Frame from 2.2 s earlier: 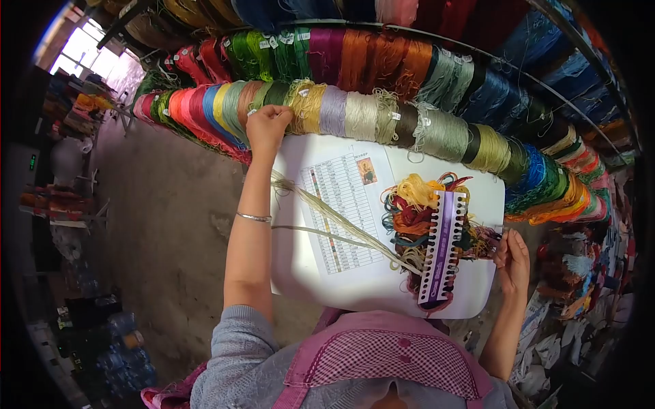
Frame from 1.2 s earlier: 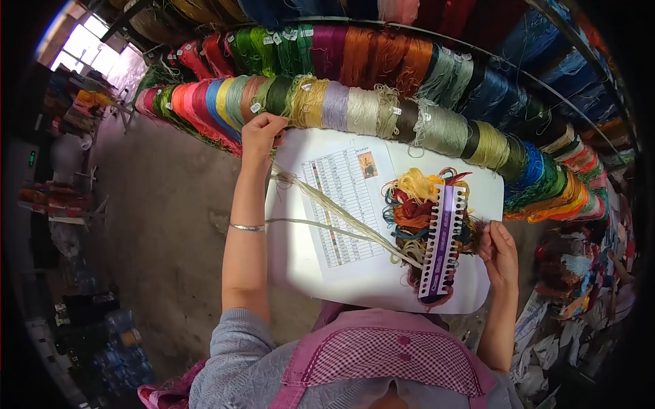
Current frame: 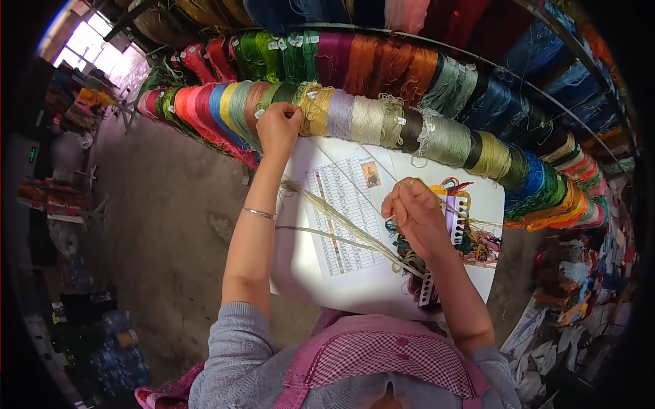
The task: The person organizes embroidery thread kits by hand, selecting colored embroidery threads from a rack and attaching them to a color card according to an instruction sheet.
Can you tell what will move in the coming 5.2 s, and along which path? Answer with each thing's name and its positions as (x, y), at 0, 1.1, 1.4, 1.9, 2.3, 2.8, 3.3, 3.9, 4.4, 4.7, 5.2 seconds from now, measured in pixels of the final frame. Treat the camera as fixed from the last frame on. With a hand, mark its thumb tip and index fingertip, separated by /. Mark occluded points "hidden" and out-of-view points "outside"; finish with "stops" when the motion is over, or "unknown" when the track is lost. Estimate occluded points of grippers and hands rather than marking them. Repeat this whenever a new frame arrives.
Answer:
pale yellow thread strand: (353, 180) (369, 212) (431, 271) (459, 312) (439, 290) (440, 296) (436, 295) (421, 290) (420, 291) (436, 306) (377, 289)
left hand: (297, 112)/(294, 112) (370, 218)/(368, 214) (335, 234)/(340, 226) (418, 293)/(414, 292) (424, 288)/(429, 277) (428, 283)/(430, 282) (415, 278)/(418, 281) (405, 274)/(390, 273) (400, 273)/(398, 268) (389, 279)/(399, 283) (325, 249)/(325, 261)
right hand: (405, 186)/(395, 198) (374, 210)/(361, 212) (511, 265)/(509, 275) (492, 302)/(493, 300) (435, 283)/(435, 281) (428, 295)/(437, 283) (429, 294)/(438, 283) (429, 294)/(440, 281) (428, 293)/(438, 282) (425, 294)/(440, 279) (422, 293)/(439, 274)

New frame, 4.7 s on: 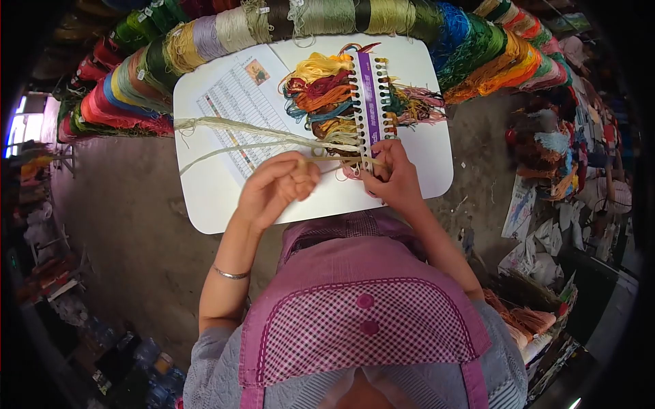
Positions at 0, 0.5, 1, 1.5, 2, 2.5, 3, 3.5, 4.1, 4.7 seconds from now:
white and purple thread color card: (372, 108) (364, 108) (363, 104) (363, 117) (363, 117) (363, 117) (364, 109) hidden outside (318, 117)
printed instruction sheet: (249, 124) (249, 124) (249, 124) (246, 151) (231, 157) (253, 149) (239, 164) (231, 165) (236, 143) (228, 135)
pale yellow thread strand: (333, 158) (264, 170) (229, 165) (229, 165) (229, 165) (229, 165) (229, 165) hidden hidden hidden
left hand: (294, 162)/(309, 163) (224, 161)/(232, 175) (270, 201)/(260, 173) (259, 219)/(256, 198) (139, 209)/(142, 197) (211, 175)/(224, 163) (210, 188)/(206, 173) (205, 186)/(202, 176) (210, 163)/(208, 151) (150, 69)/(145, 68)
right hand: (365, 175)/(376, 152) (361, 175)/(374, 147) (364, 166)/(373, 141) (300, 205)/(282, 184) (277, 184)/(270, 179) (288, 200)/(286, 189) (374, 129)/(392, 107) unknown

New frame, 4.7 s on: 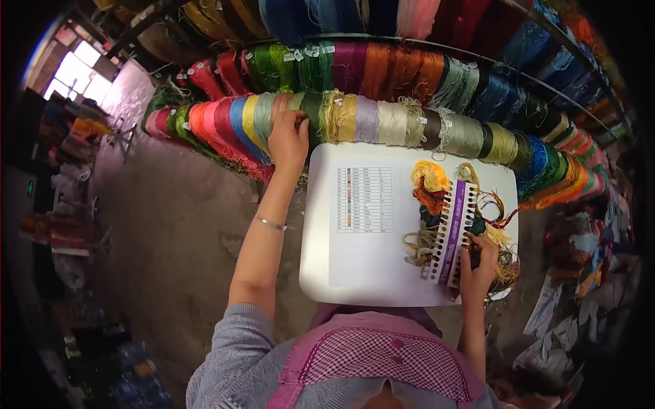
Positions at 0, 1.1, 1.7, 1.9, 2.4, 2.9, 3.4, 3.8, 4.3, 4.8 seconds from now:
white and purple thread color card: (453, 232) (455, 225) (455, 225) (455, 225) (455, 225) (455, 225) (453, 232) (454, 233) (448, 232) (442, 225)
dark green thread strand: hidden (328, 163) (313, 144) (313, 152) (384, 198) (455, 243) (426, 267) (423, 273) (418, 268) (371, 235)
left hand: (306, 123)/(301, 119) (320, 162)/(320, 164) (303, 128)/(300, 128) (307, 146)/(307, 147) (290, 163)/(292, 164) (414, 211)/(417, 215) (426, 270)/(423, 279) (424, 269)/(427, 270) (408, 261)/(417, 263) (323, 204)/(314, 220)
right hand: (462, 253)/(472, 241) (335, 149)/(330, 147) (321, 141)/(315, 146) (321, 141)/(316, 144) (502, 225)/(503, 225) (515, 258)/(516, 255) (446, 271)/(448, 267) (423, 281)/(435, 271) (414, 281)/(431, 267) (413, 279)/(426, 259)

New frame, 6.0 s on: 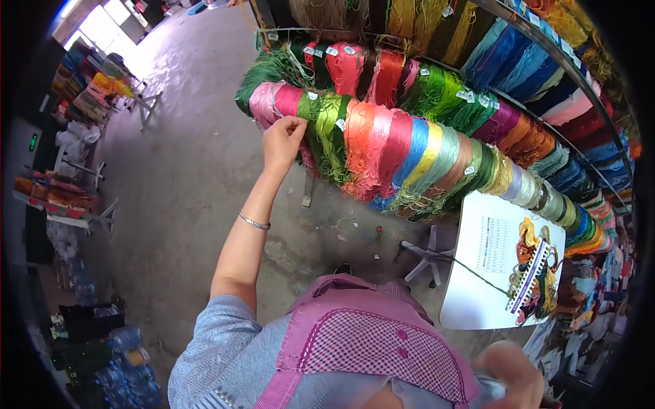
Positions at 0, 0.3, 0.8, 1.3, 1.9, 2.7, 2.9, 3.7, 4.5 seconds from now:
olive green thread strand: hidden hidden hidden hidden (301, 120) (298, 115) (300, 109) (452, 224) (534, 314)

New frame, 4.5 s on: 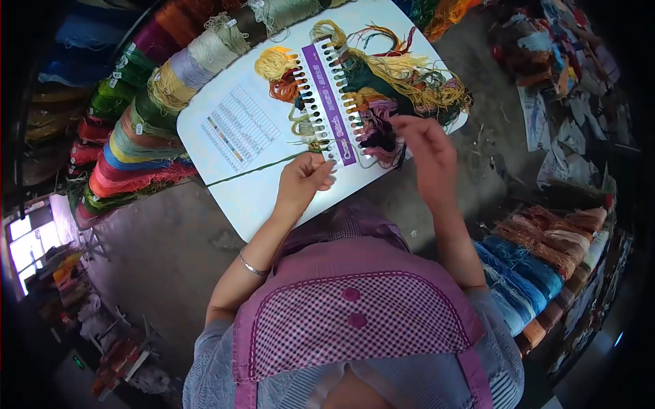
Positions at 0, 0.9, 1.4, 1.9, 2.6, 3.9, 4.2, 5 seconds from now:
olive green thread strand: (363, 148) (380, 144) (381, 145) (339, 155) (252, 177) stops
light yellow-green thread strand: hidden hidden hidden hidden (101, 205) (118, 194) (334, 102) (332, 160)
left hand: (330, 166)/(331, 168) (323, 164)/(324, 156) (321, 161)/(325, 163) (330, 167)/(321, 163) (102, 208)/(100, 212) (138, 222)/(139, 221) (135, 209)/(137, 209) (326, 171)/(331, 160)
right hand: (423, 128)/(416, 124) (332, 165)/(331, 158) (332, 170)/(337, 154) (341, 164)/(343, 137) (224, 197)/(216, 170) (129, 209)/(132, 210) (512, 131)/(512, 128) (343, 167)/(344, 164)

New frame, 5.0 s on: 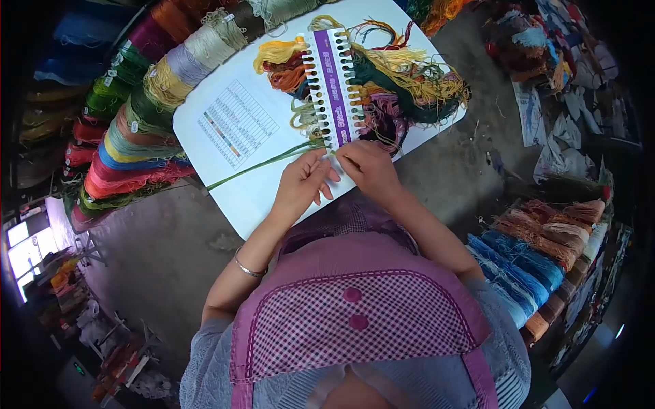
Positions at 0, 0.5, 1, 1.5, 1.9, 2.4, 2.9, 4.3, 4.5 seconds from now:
light yellow-green thread strand: (333, 153) (333, 153) (336, 163) (343, 161) (338, 156) (320, 152) (318, 151) (344, 157) (306, 152)
left hand: (327, 164)/(331, 154) (325, 158)/(329, 153) (329, 161)/(334, 162) (331, 159)/(335, 158) (322, 156)/(329, 155) (280, 151)/(285, 151) (292, 138)/(303, 156) (340, 166)/(338, 167) (265, 166)/(263, 168)
right hand: (343, 160)/(345, 156) (340, 159)/(343, 154) (336, 171)/(341, 160) (339, 166)/(343, 156) (341, 167)/(342, 156) (342, 165)/(346, 153) (342, 163)/(344, 155) (336, 161)/(345, 126) (337, 159)/(347, 123)

